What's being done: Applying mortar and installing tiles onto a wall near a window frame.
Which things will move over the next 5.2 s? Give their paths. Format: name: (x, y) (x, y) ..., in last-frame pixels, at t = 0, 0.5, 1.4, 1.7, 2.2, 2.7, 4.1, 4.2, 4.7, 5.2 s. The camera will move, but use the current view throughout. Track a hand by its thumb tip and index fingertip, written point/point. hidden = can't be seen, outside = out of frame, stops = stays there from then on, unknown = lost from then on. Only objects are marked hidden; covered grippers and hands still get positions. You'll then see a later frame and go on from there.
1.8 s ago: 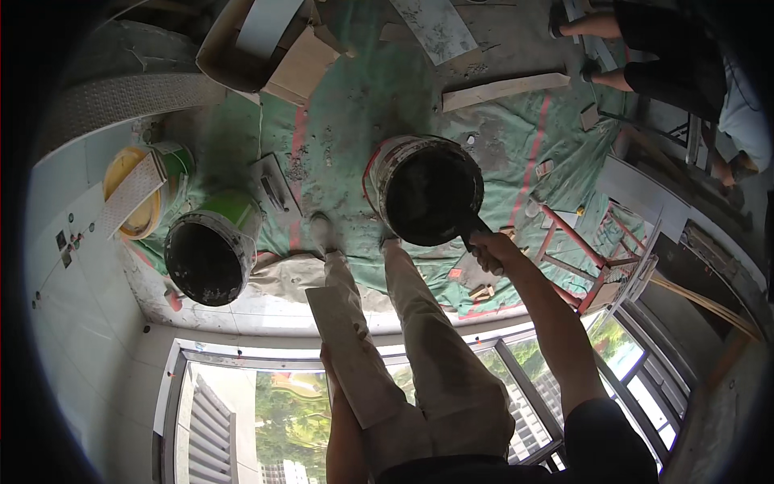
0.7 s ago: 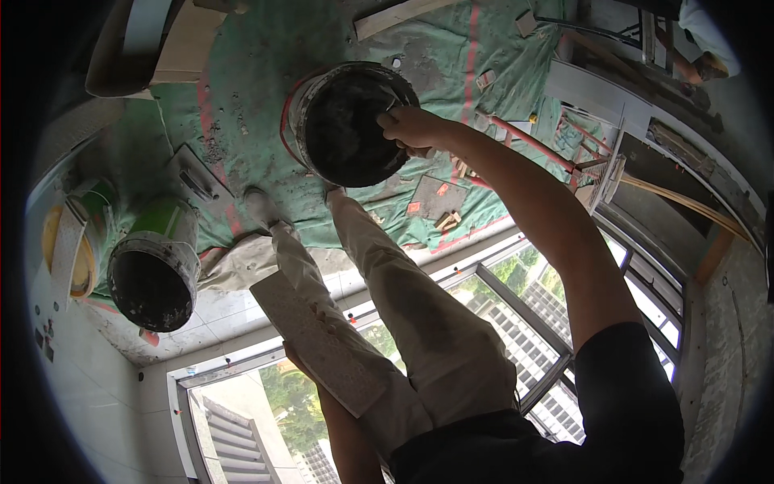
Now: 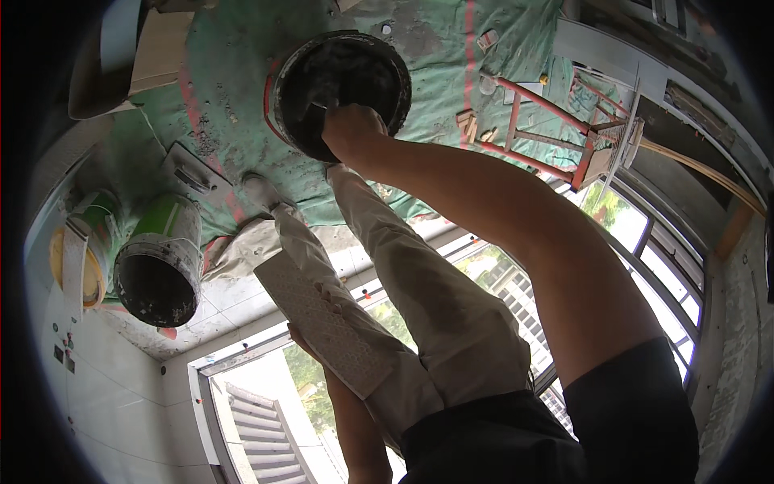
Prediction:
long rectangular tile: (323, 324) (328, 324) (319, 322) (296, 291) (284, 267) (280, 254) (299, 164) (288, 174) (278, 229) (306, 221)
flat-bladed trowel: (324, 99) (382, 77) (378, 124) (379, 80) (381, 101) (358, 129) (417, 188) (406, 161) (367, 176) (376, 140)
left hand: (287, 327)/(314, 287) (291, 324)/(320, 286) (285, 324)/(305, 288) (272, 305)/(295, 259) (257, 280)/(284, 237) (260, 268)/(278, 233) (253, 162)/(300, 124) (240, 173)/(291, 132) (232, 229)/(275, 190) (254, 222)/(307, 178)
right hand: (349, 136)/(342, 116) (411, 109)/(406, 96) (384, 155)/(383, 140) (386, 117)/(386, 102) (417, 142)/(427, 136) (343, 146)/(352, 147) (408, 260)/(407, 245) (410, 217)/(410, 205) (395, 193)/(398, 188) (397, 180)/(399, 193)

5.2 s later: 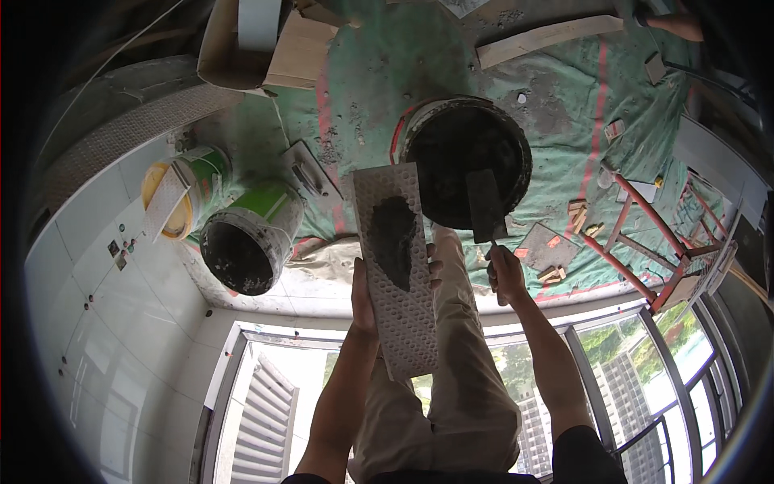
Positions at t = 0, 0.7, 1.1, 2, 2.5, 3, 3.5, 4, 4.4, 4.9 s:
long rectangular tile: (397, 272) hidden hidden hidden outside outside outside outside outside outside
flat-bladed trowel: (486, 211) (605, 303) hidden hidden hidden hidden hidden outside hidden hidden
right hand: (493, 255)/(490, 267) (592, 330)/(576, 335) unknown

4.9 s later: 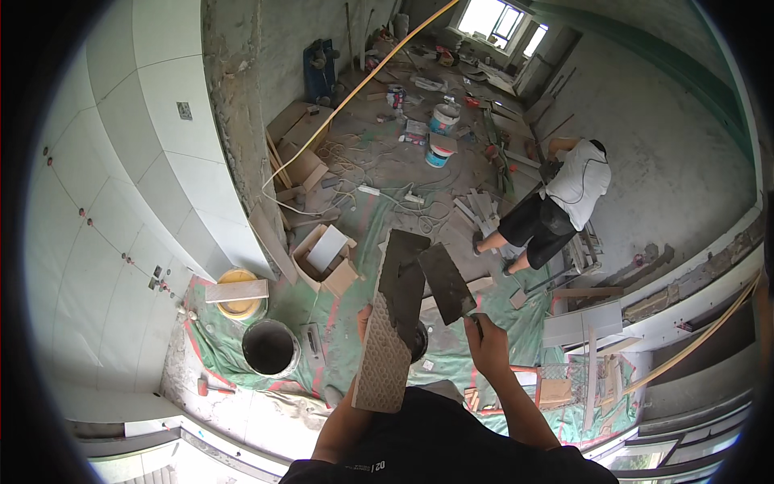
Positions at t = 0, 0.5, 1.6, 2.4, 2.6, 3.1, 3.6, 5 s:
long rectangular tile: (393, 322) (390, 326) (381, 332) (374, 323) (380, 332) (376, 330) (363, 302) (397, 321)
flat-bladed trowel: (447, 286) (415, 326) (421, 335) (414, 335) (402, 286) (353, 371) (434, 357) (454, 226)
left hand: (366, 304)/(389, 289) (365, 309)/(391, 294) (361, 306)/(385, 291) (352, 297)/(375, 280) (365, 305)/(386, 289) (355, 307)/(372, 287) (338, 276)/(355, 253) (372, 307)/(402, 284)
right hand: (468, 321)/(473, 323) (449, 358)/(449, 364) (459, 328)/(466, 345) (461, 342)/(464, 355) (445, 297)/(452, 313) (409, 372)/(414, 382) (474, 368)/(475, 364) (471, 255)/(486, 262)

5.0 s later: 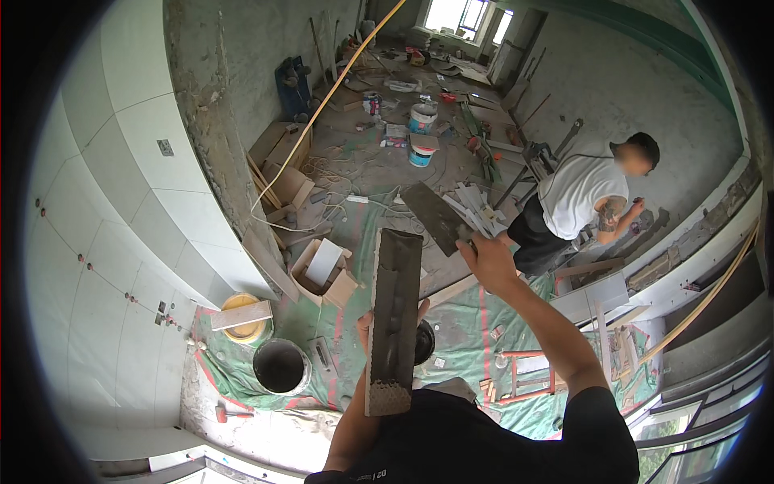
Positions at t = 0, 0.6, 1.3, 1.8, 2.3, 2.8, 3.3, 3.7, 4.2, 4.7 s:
long rectangular tile: (393, 322) (382, 321) (364, 321) (378, 328) (368, 329) (371, 323) (376, 319) (383, 324) (354, 307) (358, 305)
flat-bladed trowel: (438, 221) (448, 275) (448, 349) (417, 279) (407, 371) (418, 371) (419, 356) (380, 384) (419, 362) (425, 339)
left hand: (366, 311)/(392, 285) (355, 304)/(375, 281) (338, 304)/(352, 282) (352, 307)/(374, 285) (345, 306)/(362, 290) (350, 301)/(362, 284) (351, 302)/(354, 293) (382, 301)/(363, 295) (330, 291)/(340, 277) (327, 290)/(345, 272)
right hand: (458, 248)/(474, 252) (469, 301)/(471, 313) (484, 360)/(487, 357) (449, 277)/(457, 288) (444, 361)/(452, 355) (451, 354)/(460, 360) (453, 346)/(455, 346) (429, 369)/(435, 373) (464, 362)/(465, 361) (467, 352)/(469, 349)

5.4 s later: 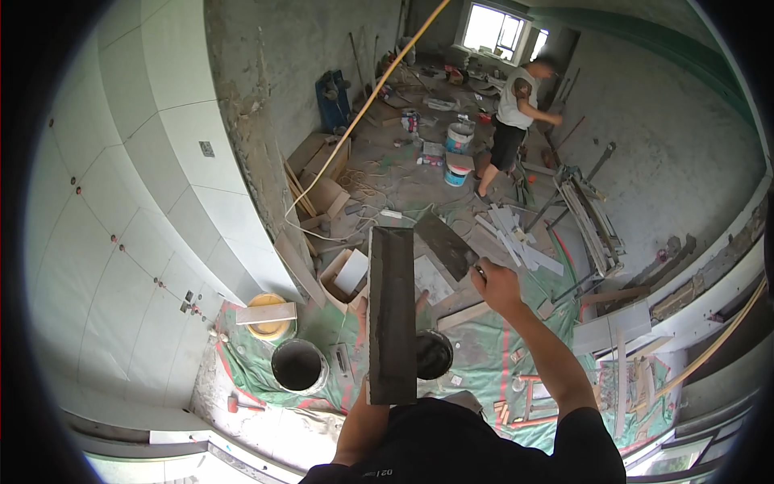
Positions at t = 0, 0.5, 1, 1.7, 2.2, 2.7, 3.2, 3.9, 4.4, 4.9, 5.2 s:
long rectangular tile: (392, 315) (401, 320) (402, 322) (402, 337) (363, 338) (362, 366) (385, 376) (384, 381) (399, 374) (387, 377) (374, 388)
flat-bladed trowel: (447, 248) (429, 252) (451, 255) (420, 313) (471, 358) (449, 384) (437, 363) (421, 373) (445, 351) (439, 356) (443, 358)
left hand: (365, 299)/(390, 277) (378, 306)/(403, 287) (378, 303)/(404, 282) (373, 321)/(391, 306) (335, 327)/(363, 306) (341, 364)/(366, 355) (368, 373)/(387, 370) (369, 376)/(387, 376) (383, 372)/(403, 368) (371, 373)/(392, 371) (360, 381)/(377, 380)
right hand: (471, 273)/(482, 274) (461, 263)/(474, 268) (470, 281)/(481, 285) (446, 338)/(448, 345) (486, 382)/(486, 394) (455, 394)/(462, 400) (447, 375)/(452, 371) (428, 374)/(430, 383) (413, 380)/(416, 378) (444, 378)/(448, 377) (452, 373)/(458, 370)

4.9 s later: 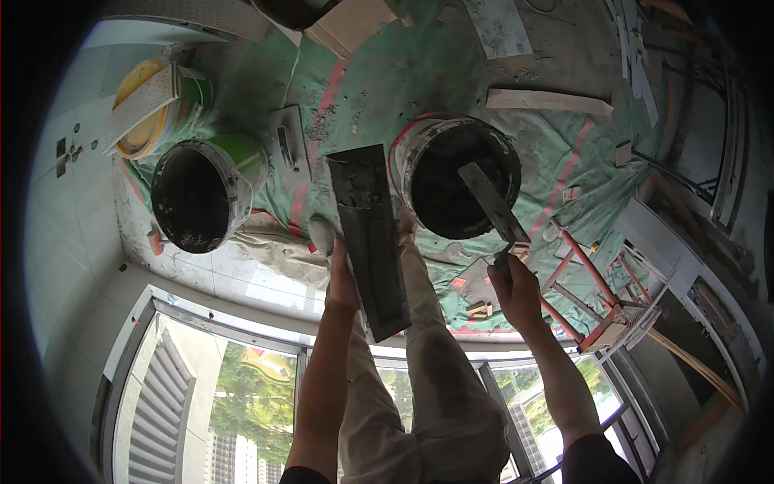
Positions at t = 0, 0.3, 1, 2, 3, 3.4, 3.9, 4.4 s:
long rectangular tile: (369, 242) (339, 254) (368, 238) (374, 211) (354, 228) (358, 201) (374, 206) (351, 238)
flat-bladed trowel: (495, 208) (490, 190) (450, 199) (496, 226) (456, 213) (531, 283) (474, 303) (469, 229)
left hand: (333, 234)/(383, 219) (308, 245)/(348, 226) (333, 229)/(374, 209) (331, 200)/(390, 181) (315, 222)/(357, 197) (314, 190)/(360, 162) (328, 189)/(379, 167) (309, 220)/(350, 197)
right hand: (489, 271)/(497, 269) (497, 231)/(508, 228) (453, 213)/(447, 227) (491, 288)/(498, 277) (471, 227)/(473, 241) (487, 361)/(487, 347) (455, 367)/(457, 353) (461, 264)/(470, 259)

